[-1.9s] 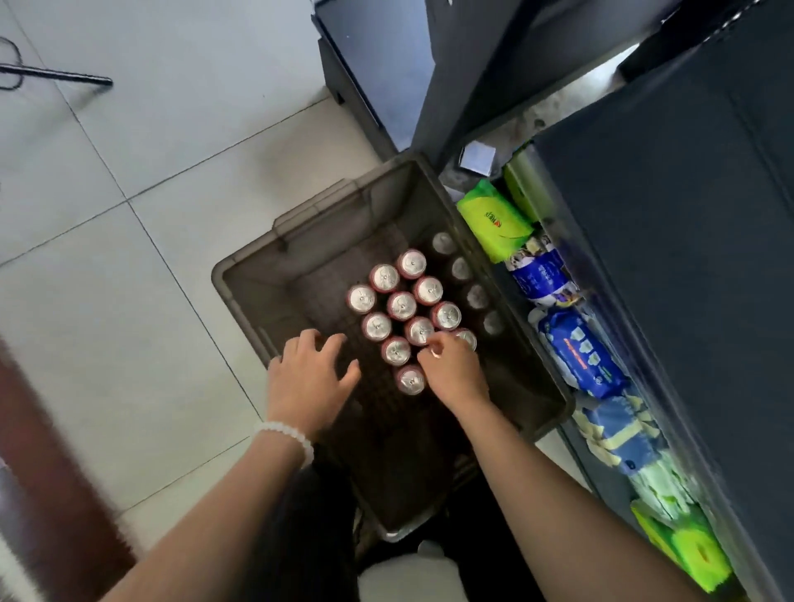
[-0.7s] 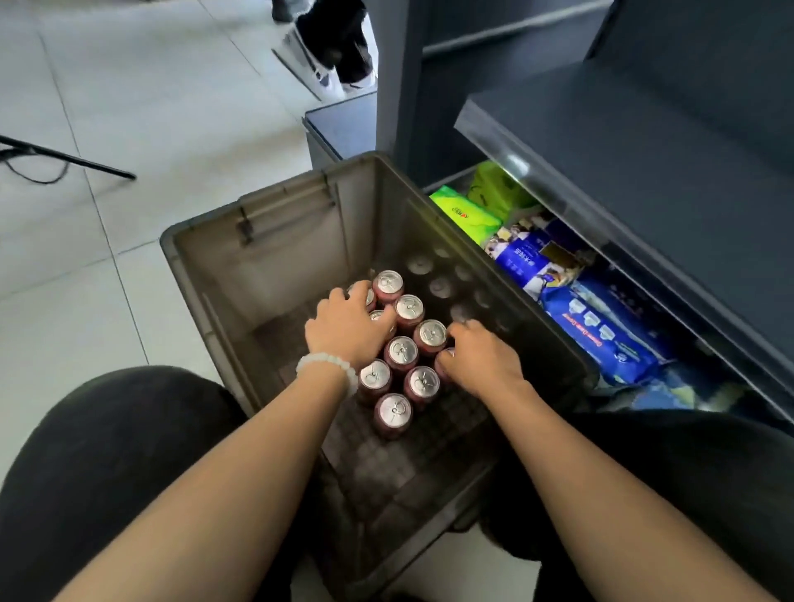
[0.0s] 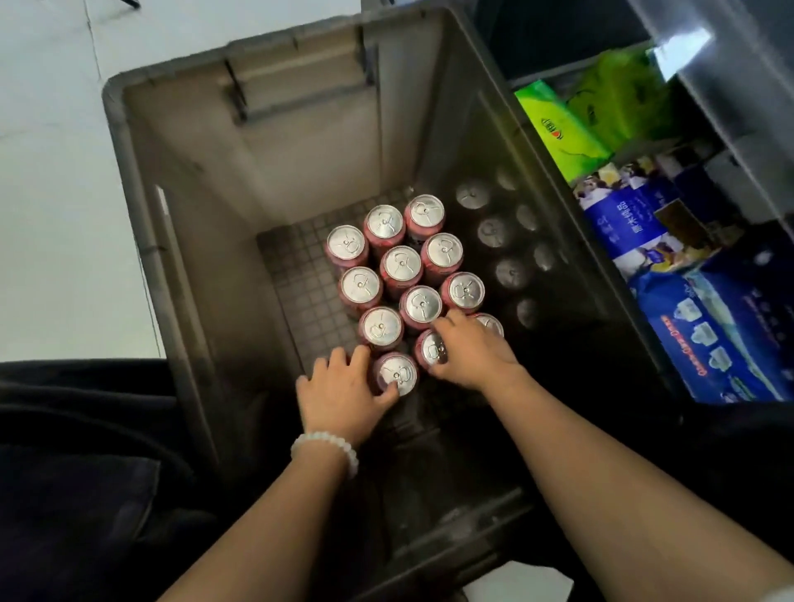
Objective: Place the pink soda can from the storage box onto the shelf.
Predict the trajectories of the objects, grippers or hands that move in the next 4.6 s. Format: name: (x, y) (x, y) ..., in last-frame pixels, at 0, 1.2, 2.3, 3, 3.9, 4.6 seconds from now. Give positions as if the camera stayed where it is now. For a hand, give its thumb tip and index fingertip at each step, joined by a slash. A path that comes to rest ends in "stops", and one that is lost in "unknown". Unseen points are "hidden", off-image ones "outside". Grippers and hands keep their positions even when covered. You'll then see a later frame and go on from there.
pink soda can: (395, 375) (466, 206) outside outside outside outside
pink soda can: (433, 350) (596, 237) outside outside outside outside
pink soda can: (381, 330) (381, 330) (381, 330) (381, 330) (381, 330) (389, 314)
left hand: (396, 376)/(365, 352) (560, 243)/(487, 146) outside outside outside (404, 296)/(379, 276)
right hand: (428, 366)/(435, 327) (642, 301)/(664, 181) outside outside outside (440, 295)/(447, 260)

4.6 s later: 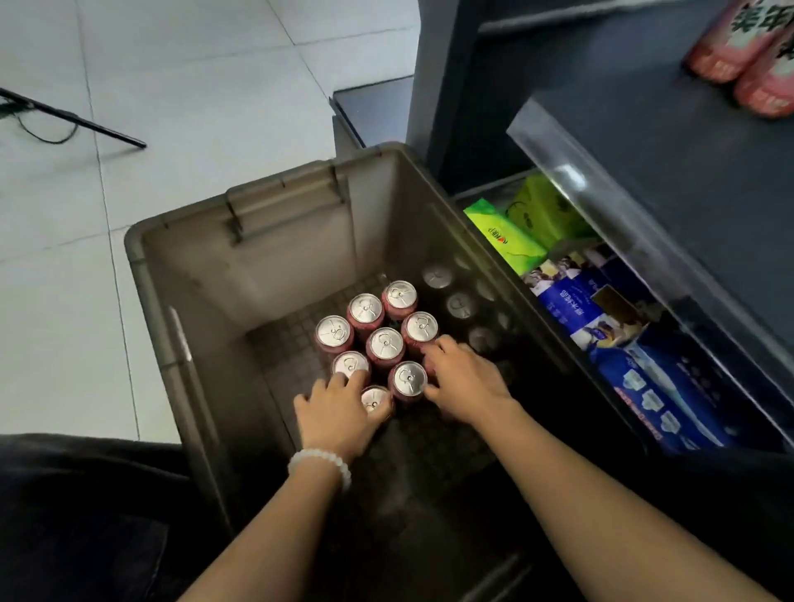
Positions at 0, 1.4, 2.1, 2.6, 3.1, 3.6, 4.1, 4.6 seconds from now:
pink soda can: (376, 402) (586, 205) (729, 40) (723, 30) (712, 36) (711, 34) (716, 30) (700, 25)
pink soda can: (408, 381) (735, 211) outside (784, 69) (776, 74) (765, 76) (760, 75) (739, 69)
left hand: (388, 387)/(365, 368) (703, 187)/(609, 118) outside outside (749, 12)/outside (732, 17)/outside (752, 12)/outside outside
right hand: (421, 382)/(425, 350) (765, 199)/outside outside outside outside outside outside (790, 40)/outside

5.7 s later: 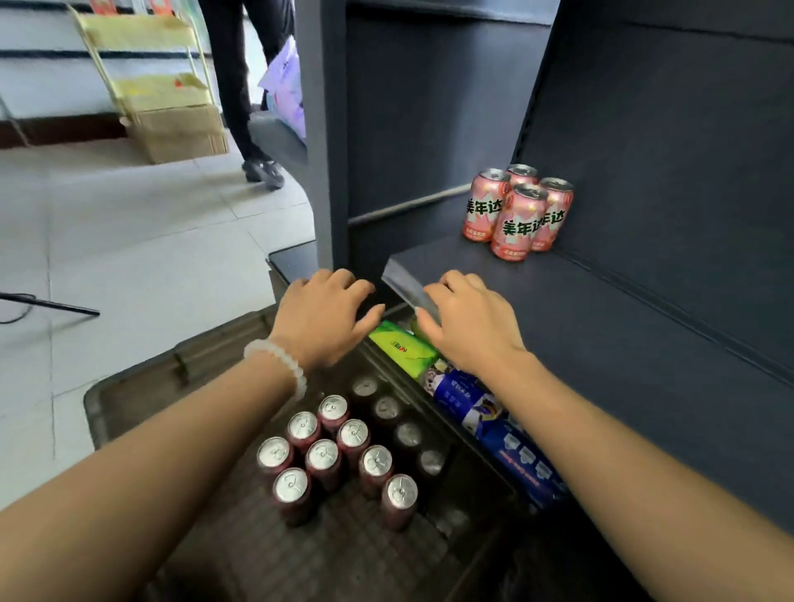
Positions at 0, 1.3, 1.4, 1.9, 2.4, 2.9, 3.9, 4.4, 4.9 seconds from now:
pink soda can: (324, 463) (323, 461) (324, 452) (333, 378) (428, 243) (444, 222) (454, 221) (456, 217) (465, 208)
pink soda can: (354, 442) (345, 431) (347, 421) (409, 367) (504, 241) (488, 233) (489, 240) (487, 236) (495, 233)
left hand: (382, 303)/(369, 287) (333, 474)/(312, 448) (336, 465)/(316, 435) (361, 374)/(326, 335) (461, 218)/(423, 207) (473, 187)/(444, 185) (458, 209)/(461, 177) (458, 203)/(449, 157) (348, 355)/(336, 333)
right hand: (418, 304)/(428, 289) (337, 446)/(342, 412) (340, 437)/(347, 402) (405, 371)/(409, 319) (510, 234)/(509, 193) (492, 219)/(485, 180) (495, 228)/(489, 190) (489, 211)/(487, 173) (395, 347)/(392, 313)

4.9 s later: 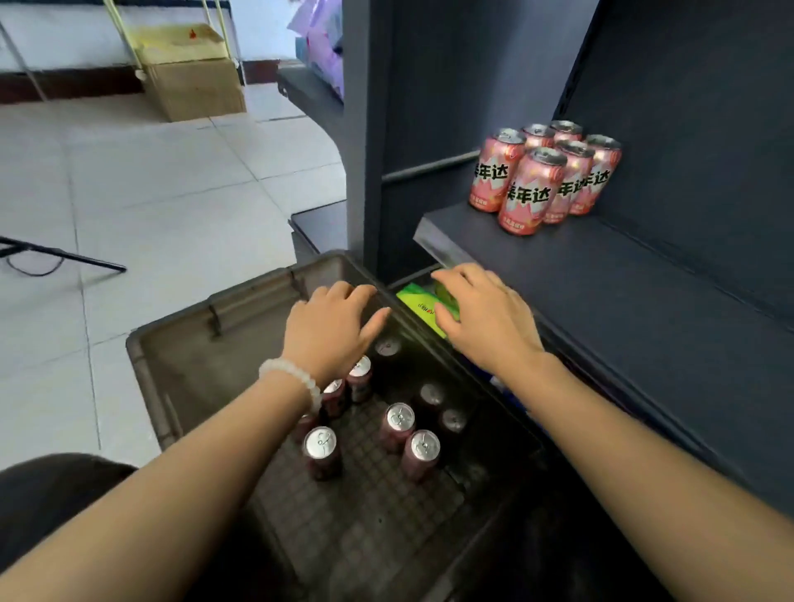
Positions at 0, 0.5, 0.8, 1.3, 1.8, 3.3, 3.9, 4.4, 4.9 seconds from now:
pink soda can: (323, 453) (323, 453) (327, 443) (324, 413) (352, 282) (470, 178) (470, 178) (470, 171) (470, 171)
pink soda can: (397, 426) (397, 426) (390, 428) (381, 415) (433, 288) (507, 203) (504, 200) (507, 212) (507, 212)
left hand: (388, 307)/(374, 286) (345, 411)/(323, 401) (342, 444)/(321, 422) (339, 420)/(318, 393) (381, 265)/(355, 237) (487, 154)/(480, 138) (488, 149)/(475, 114) (376, 278)/(366, 256) (334, 379)/(314, 355)
right hand: (436, 301)/(433, 267) (388, 418)/(395, 385) (387, 433)/(388, 400) (379, 428)/(374, 388) (444, 278)/(443, 224) (501, 184)/(514, 145) (498, 172)/(527, 141) (429, 269)/(437, 246) (352, 374)/(358, 349)

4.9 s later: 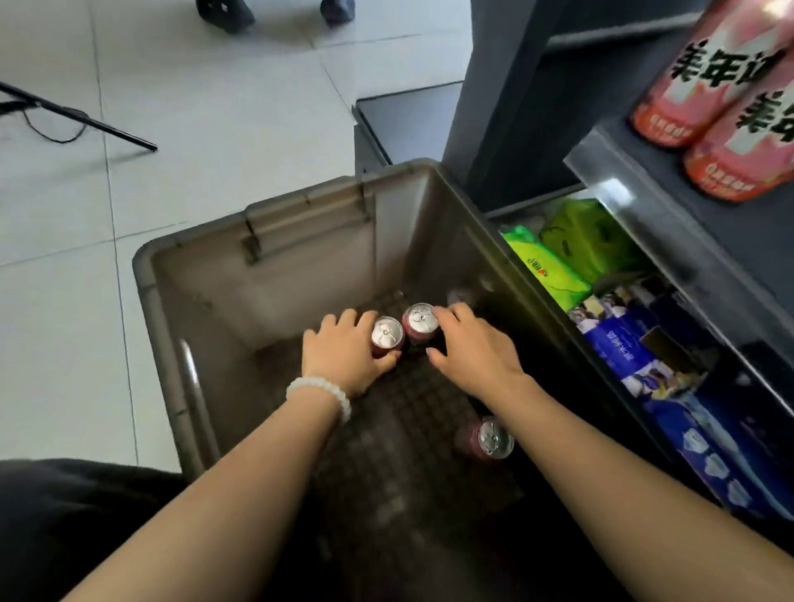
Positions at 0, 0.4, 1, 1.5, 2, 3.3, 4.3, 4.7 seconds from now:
pink soda can: (386, 336) (388, 338) (419, 346) (713, 282) outside outside outside outside
pink soda can: (421, 324) (418, 327) (465, 360) outside outside outside outside outside
left hand: (399, 347)/(374, 307) (397, 342)/(379, 311) (433, 377)/(420, 324) outside outside outside outside (702, 341)/(633, 270)
right hand: (425, 345)/(435, 310) (419, 333)/(421, 300) (472, 384)/(483, 332) outside outside outside outside outside

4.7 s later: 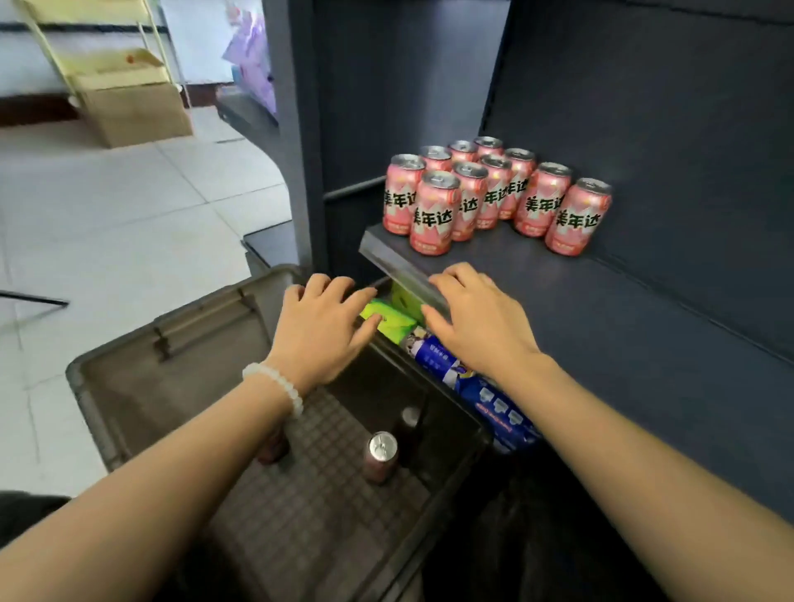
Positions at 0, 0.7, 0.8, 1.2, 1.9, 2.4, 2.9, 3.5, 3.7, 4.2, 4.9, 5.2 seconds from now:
pink soda can: (273, 447) (273, 434) (273, 432) (273, 425) (398, 307) (534, 231) (535, 208) stops
pink soda can: (381, 457) (371, 456) (372, 460) (356, 446) (475, 307) (586, 268) (564, 236) (566, 229) (560, 231) (564, 233) (559, 230) (556, 231)
left hand: (379, 317)/(369, 297) (289, 420)/(264, 399) (285, 429)/(265, 407) (288, 424)/(270, 410) (420, 279)/(402, 248) (554, 214)/(542, 184) (553, 189)/(546, 171) (551, 193)/(541, 165) (542, 192)/(541, 162) (544, 189)/(540, 156) (536, 194)/(548, 157) (550, 192)/(543, 149)
right hand: (422, 301)/(427, 275) (350, 450)/(370, 421) (359, 458)/(374, 430) (340, 448)/(356, 424) (474, 269)/(484, 254) (589, 224)/(600, 221) (570, 187)/(581, 195) (568, 204)/(574, 184) (555, 204)/(575, 190) (557, 215)/(576, 185) (555, 217)/(574, 188) (558, 229)/(561, 185)

